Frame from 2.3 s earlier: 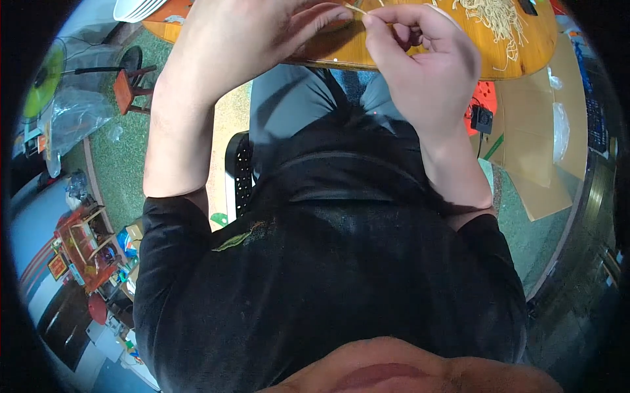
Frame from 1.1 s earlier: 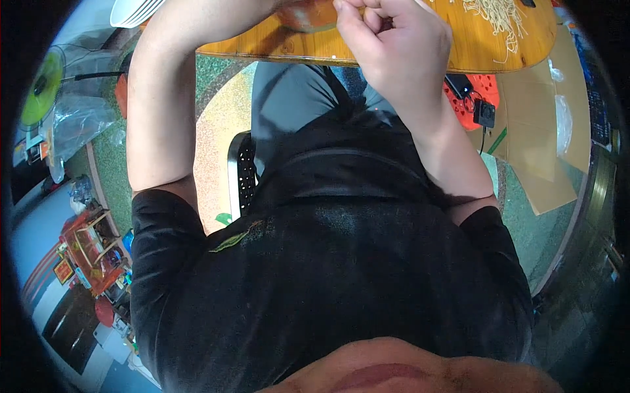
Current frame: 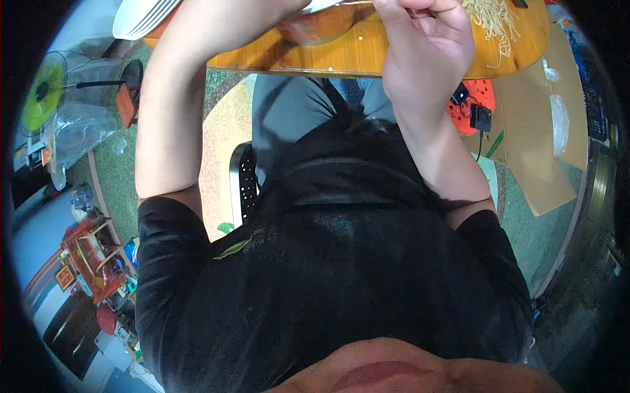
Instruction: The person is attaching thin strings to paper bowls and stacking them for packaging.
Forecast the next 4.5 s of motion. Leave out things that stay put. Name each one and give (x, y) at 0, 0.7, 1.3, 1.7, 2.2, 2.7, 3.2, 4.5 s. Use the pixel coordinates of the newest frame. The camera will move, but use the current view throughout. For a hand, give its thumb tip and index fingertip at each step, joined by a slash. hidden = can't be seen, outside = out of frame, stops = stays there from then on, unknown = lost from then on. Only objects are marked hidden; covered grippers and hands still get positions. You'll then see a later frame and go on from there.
orange paper bowl with white inside: (315, 16) (316, 12) (320, 17) (321, 30) (326, 33) (332, 33) (338, 35) (323, 37)
thin beige string: (354, 3) outside (355, 0) (352, 4) (349, 9) (357, 11) hidden (369, 22)
left hand: outside outside outside (349, 6)/outside (341, 0)/outside (349, 1)/outside (355, 5)/outside outside/(353, 5)
right hand: (405, 4)/(429, 8) outside outside outside/(402, 1) (368, 5)/outside (375, 12)/(401, 12) (378, 15)/(411, 12) (385, 8)/(409, 23)

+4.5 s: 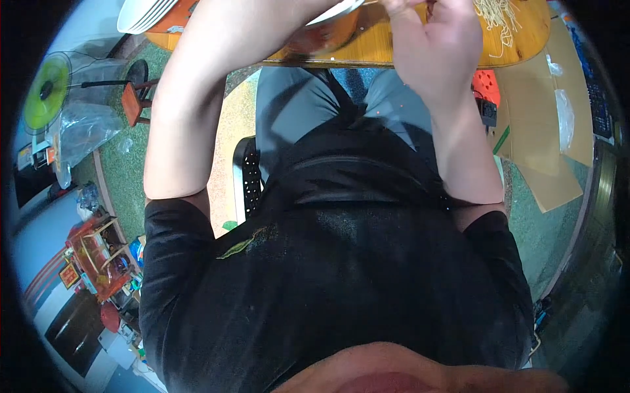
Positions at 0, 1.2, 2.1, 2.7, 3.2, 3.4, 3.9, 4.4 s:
orange paper bowl with white inside: (325, 20) (339, 22) (346, 26) (348, 17) (348, 18) (348, 16) (345, 14) (349, 10)
thin beige string: (370, 3) (382, 4) (384, 4) (386, 4) (391, 12) (392, 15) hidden hidden
left hand: outside outside (369, 1)/outside outside/(370, 6) outside/(374, 7) outside outside outside
right hand: outside/(409, 2) outside outside/(429, 11) (410, 2)/(427, 1) (397, 6)/(405, 3) (413, 24)/(423, 25) (405, 14)/(402, 14) outside

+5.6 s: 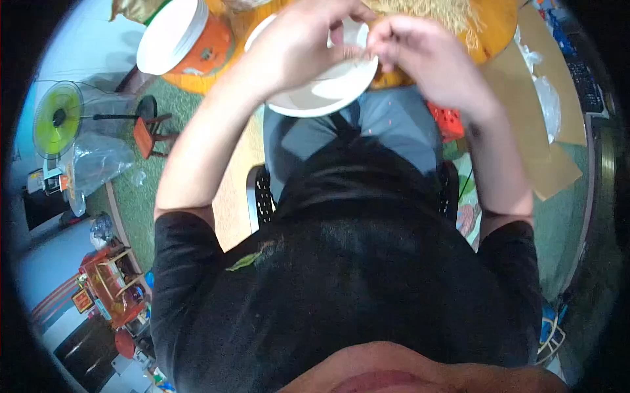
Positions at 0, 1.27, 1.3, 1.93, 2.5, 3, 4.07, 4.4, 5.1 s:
orange paper bowl with white inside: (313, 75) (331, 118) (329, 119) (329, 93) (333, 103) (330, 97) (336, 100) (328, 87) hidden
thin beige string: hidden (369, 90) (367, 90) (337, 94) (342, 102) (340, 99) (349, 95) (328, 100) hidden
left hand: (363, 47)/(369, 27) (365, 74)/(368, 63) (366, 73)/(369, 63) (371, 51)/(370, 46) (370, 46)/(365, 41) (368, 48)/(375, 41) (335, 39)/(333, 36) (310, 45)/(305, 34) unknown
right hand: (378, 50)/(373, 53) (395, 76)/(394, 74) (396, 77)/(394, 74) (405, 60)/(404, 55) (387, 52)/(390, 46) (381, 62)/(391, 49) (390, 62)/(392, 54) (391, 121)/(404, 42) unknown

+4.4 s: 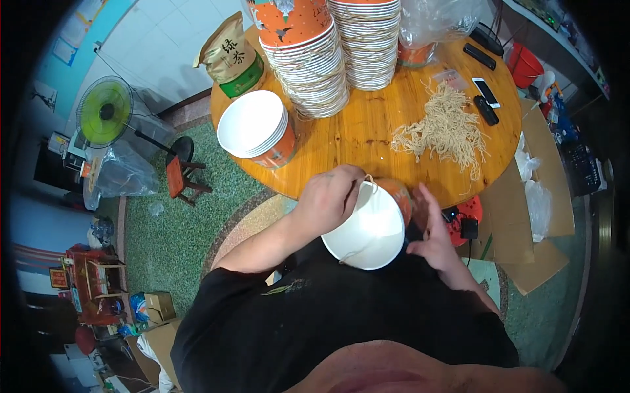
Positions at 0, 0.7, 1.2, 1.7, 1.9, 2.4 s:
orange paper bowl with white inside: (366, 222) (308, 10) hidden hidden hidden hidden
left hand: (360, 187)/(359, 180) (269, 19)/outside (229, 4)/outside (260, 51)/(233, 26) (260, 118)/(239, 94) (261, 144)/(260, 144)
right hand: (401, 248)/(422, 185) outside outside (282, 5)/outside (286, 11)/outside (309, 80)/(336, 43)

